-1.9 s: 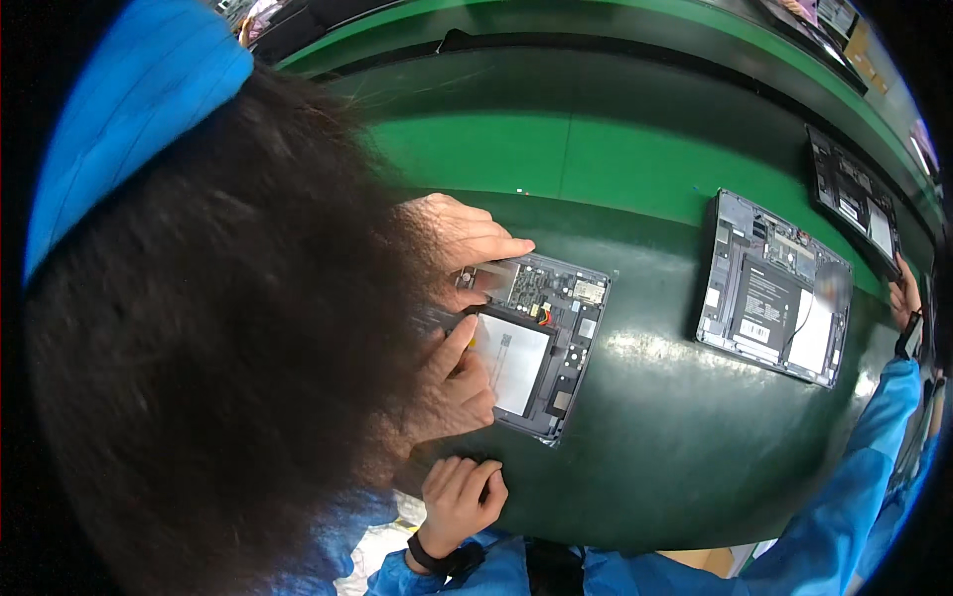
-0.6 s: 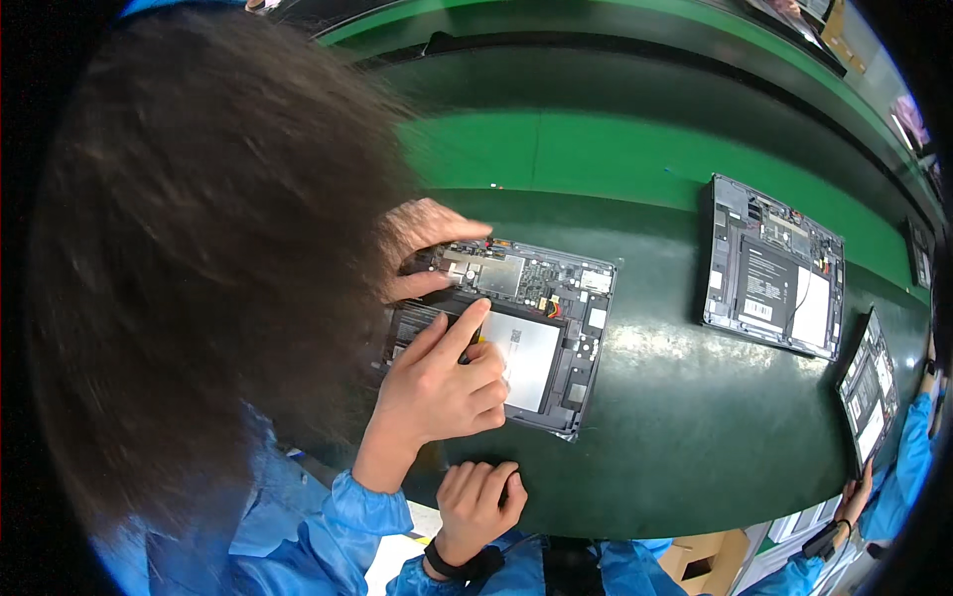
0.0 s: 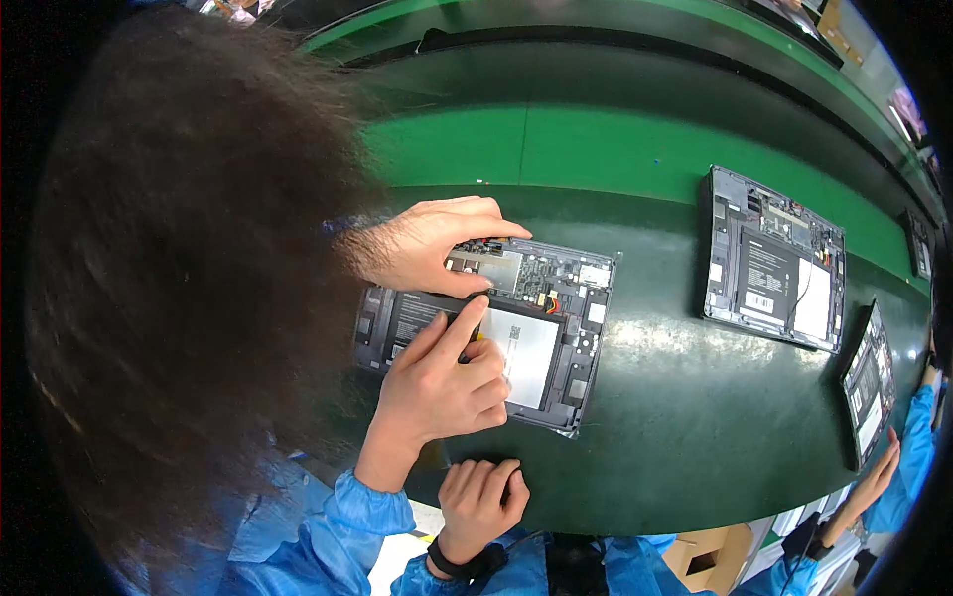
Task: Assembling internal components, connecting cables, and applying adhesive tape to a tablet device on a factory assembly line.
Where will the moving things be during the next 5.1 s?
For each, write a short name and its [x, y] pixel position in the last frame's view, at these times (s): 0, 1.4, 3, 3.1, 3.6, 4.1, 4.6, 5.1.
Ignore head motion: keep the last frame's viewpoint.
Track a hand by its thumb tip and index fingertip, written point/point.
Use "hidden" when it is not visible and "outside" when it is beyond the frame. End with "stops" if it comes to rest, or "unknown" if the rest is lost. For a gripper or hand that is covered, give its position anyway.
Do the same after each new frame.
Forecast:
open tablet with exposed battery: [484, 331] [484, 331] [612, 403] [621, 408] [672, 374] [639, 376] [633, 375] [619, 415]
black tweezers: hidden [688, 359] hidden hidden [781, 386] [753, 382] [755, 398] [538, 534]
clear film strip with yellow tape pieces: hidden [453, 448] [453, 448] [453, 448] [453, 448] [442, 422] [423, 379] [423, 379]
left hand: [514, 469]/[512, 464] [505, 479]/[510, 470] [493, 353]/[462, 332] [518, 379]/[483, 348] [502, 431]/[474, 378] [448, 392]/[438, 331] [482, 470]/[464, 448] [530, 546]/[518, 526]
right hand: [893, 449]/[895, 433] [674, 373]/[667, 375] [705, 405]/[695, 398] [715, 410]/[705, 402] [765, 395]/[760, 386] [741, 385]/[732, 381] [742, 397]/[741, 383] [567, 538]/[541, 520]

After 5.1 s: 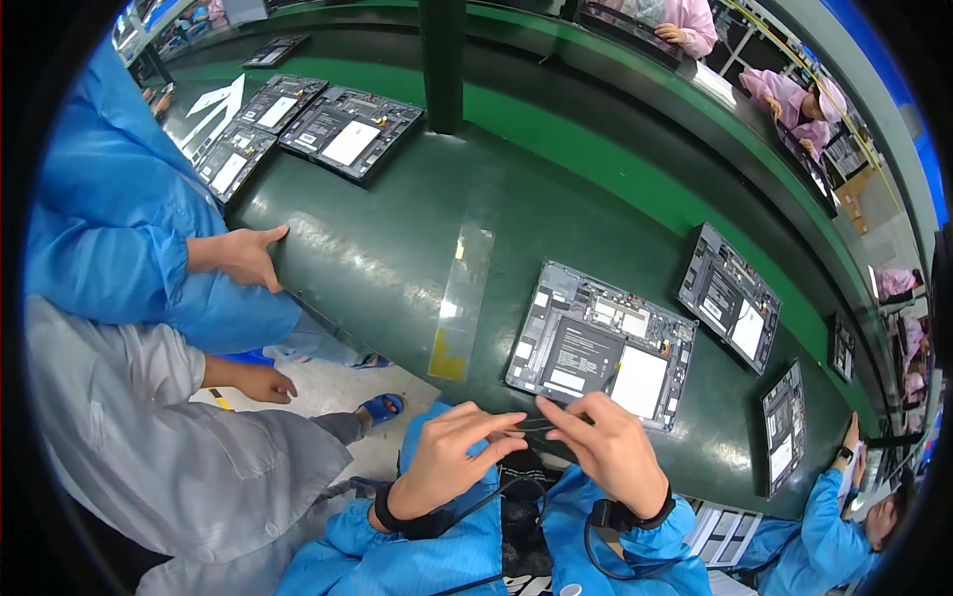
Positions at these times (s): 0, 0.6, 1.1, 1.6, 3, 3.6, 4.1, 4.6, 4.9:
open tablet with exposed battery: [608, 349] [608, 349] [605, 354] [605, 354] [588, 337] stops
black tweezers: [533, 426] [545, 433] [688, 413] [677, 409] [701, 429] hidden hidden hidden hidden
left hand: [518, 443]/[518, 413] [502, 442]/[502, 426] [488, 395]/[483, 378] [500, 398]/[490, 380] [456, 357]/[454, 331] [451, 363]/[441, 336] [467, 355]/[454, 327] [459, 359]/[447, 331] [468, 356]/[457, 329]
right hand: [555, 437]/[545, 405] [528, 442]/[531, 423] [696, 412]/[688, 405] [692, 408]/[682, 401] [678, 414]/[683, 409] [610, 386]/[608, 343] [614, 382]/[610, 336] [613, 383]/[604, 337] [621, 377]/[614, 329]

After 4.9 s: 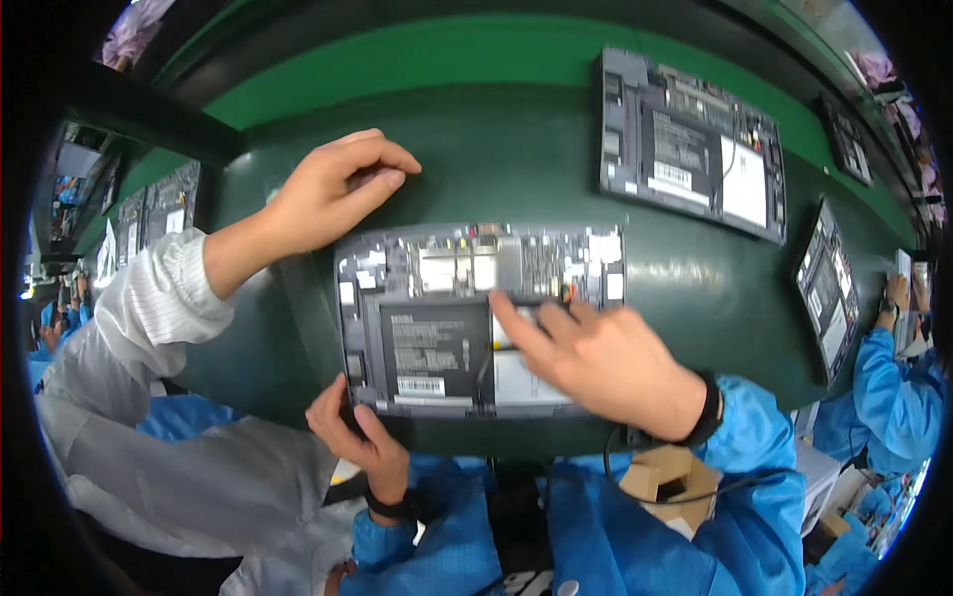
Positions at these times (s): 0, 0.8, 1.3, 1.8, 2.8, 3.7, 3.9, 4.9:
black tweezers: hidden [557, 480] [551, 482] [514, 465] [338, 348] [340, 354] [338, 355] [696, 266]
small yellow tape piece: hidden hidden hidden hidden [317, 407] [317, 407] [318, 406] [596, 314]
left hand: [360, 404]/[339, 377] [513, 496]/[510, 471] [496, 489]/[494, 467] [458, 489]/[440, 467] [363, 413]/[318, 357] [364, 414]/[318, 357] [364, 414]/[319, 357] [354, 394]/[327, 326]
right hand: [557, 344]/[511, 288] [532, 502]/[535, 473] [529, 503]/[529, 474] [498, 478]/[498, 455] [334, 367]/[335, 352] [335, 371]/[335, 357] [334, 372]/[334, 357] [683, 270]/[684, 247]

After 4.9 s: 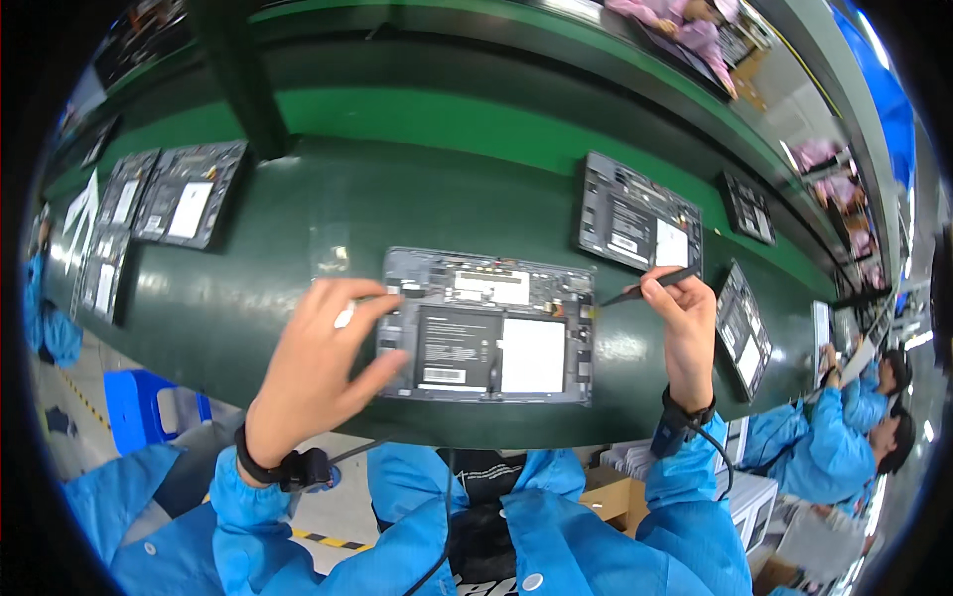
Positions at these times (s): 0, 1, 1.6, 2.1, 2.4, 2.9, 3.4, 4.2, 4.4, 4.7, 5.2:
black tweezers: [649, 286] [589, 274] [588, 270] [584, 268] [583, 269] [582, 269] [598, 307] [630, 286] [647, 283] [679, 308] [618, 350]
small yellow tape piece: [590, 311] [556, 306] [556, 307] [555, 307] [555, 308] [549, 312] [547, 313] hidden hidden hidden hidden
left hand: [401, 362]/[398, 298] [527, 379]/[544, 336] [529, 379]/[544, 340] unknown
right hand: [642, 288]/[641, 276] [576, 278]/[579, 277] [576, 276]/[576, 274] [572, 276]/[573, 274] [571, 276]/[572, 275] [572, 276]/[572, 273] [580, 320]/[582, 303] [616, 292]/[622, 280] [638, 284]/[642, 274] [676, 300]/[656, 300] [586, 359]/[597, 354]

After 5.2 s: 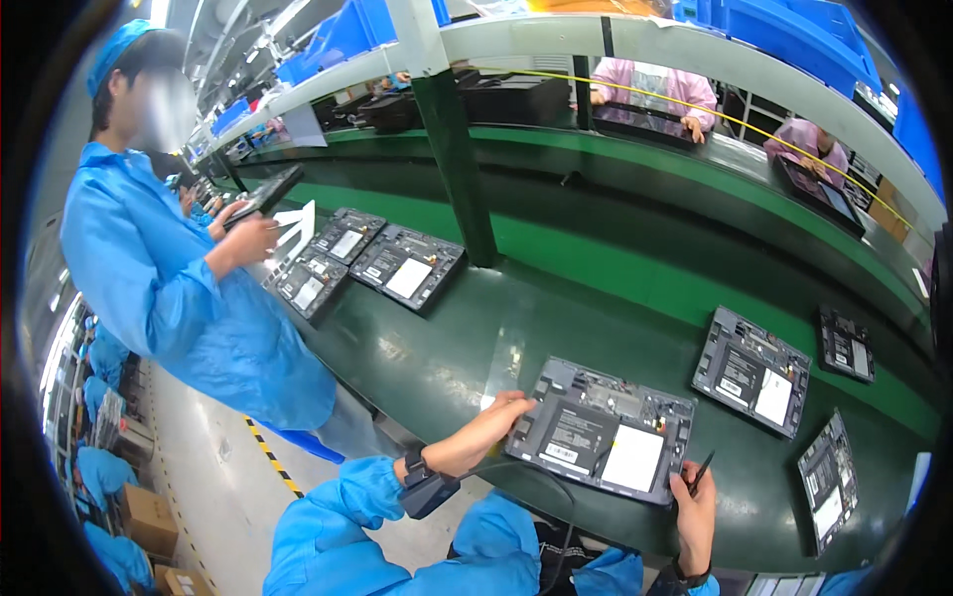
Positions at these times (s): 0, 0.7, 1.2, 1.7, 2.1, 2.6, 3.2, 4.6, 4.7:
open tablet with exposed battery: [606, 431] [601, 373] [508, 342] [426, 391] [498, 371] [448, 370] [363, 334] [373, 336] [373, 336]
open tablet with loose black cable: [753, 372] [753, 372] [753, 372] [753, 372] [753, 372] [753, 372] [753, 372] [651, 428] [651, 430]
black tweezers: [700, 474] [704, 417] [608, 361] [599, 400] [590, 432] [510, 398] [436, 362] [767, 460] [753, 440]
left hand: [529, 402]/[530, 403] [497, 420]/[495, 388] [570, 472]/[581, 438] [515, 481]/[528, 453] [407, 290]/[389, 283] [347, 388]/[359, 369] [349, 377]/[349, 368] [608, 492]/[644, 452] [613, 493]/[646, 455]
right hand: [671, 476]/[682, 474] [677, 431]/[695, 433] [573, 375]/[603, 376] [488, 432]/[522, 437] [562, 430]/[592, 439] [500, 411]/[521, 419] [415, 363]/[419, 379] [748, 492]/[753, 446] [726, 498]/[733, 443]

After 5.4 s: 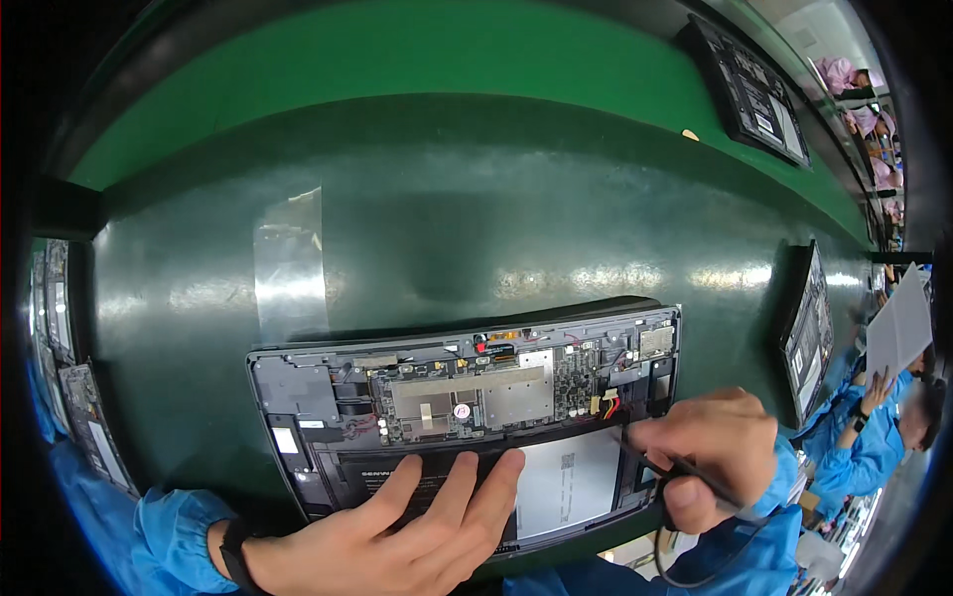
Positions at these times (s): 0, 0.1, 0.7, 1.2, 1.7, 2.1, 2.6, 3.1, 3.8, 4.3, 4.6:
black tweezers: [692, 480] [683, 473] [557, 496] [549, 492] [555, 491] [551, 492] [548, 490] [542, 489] [632, 487] [619, 432] [618, 432]
left hand: [482, 548]/[480, 491] [482, 542]/[487, 490] [447, 527]/[471, 489] [474, 555]/[489, 493] [479, 552]/[494, 488] [480, 553]/[490, 488] [480, 553]/[490, 490] [480, 551]/[487, 493] [481, 532]/[497, 474] [494, 535]/[501, 465] [493, 542]/[500, 470]
right hand: [666, 485]/[630, 439] [634, 502]/[627, 450] [555, 545]/[529, 492] [542, 526]/[525, 479] [552, 536]/[540, 474] [552, 540]/[541, 480] [547, 539]/[538, 479] [542, 539]/[536, 478] [596, 532]/[617, 480] [637, 452]/[625, 410] [630, 438]/[622, 413]

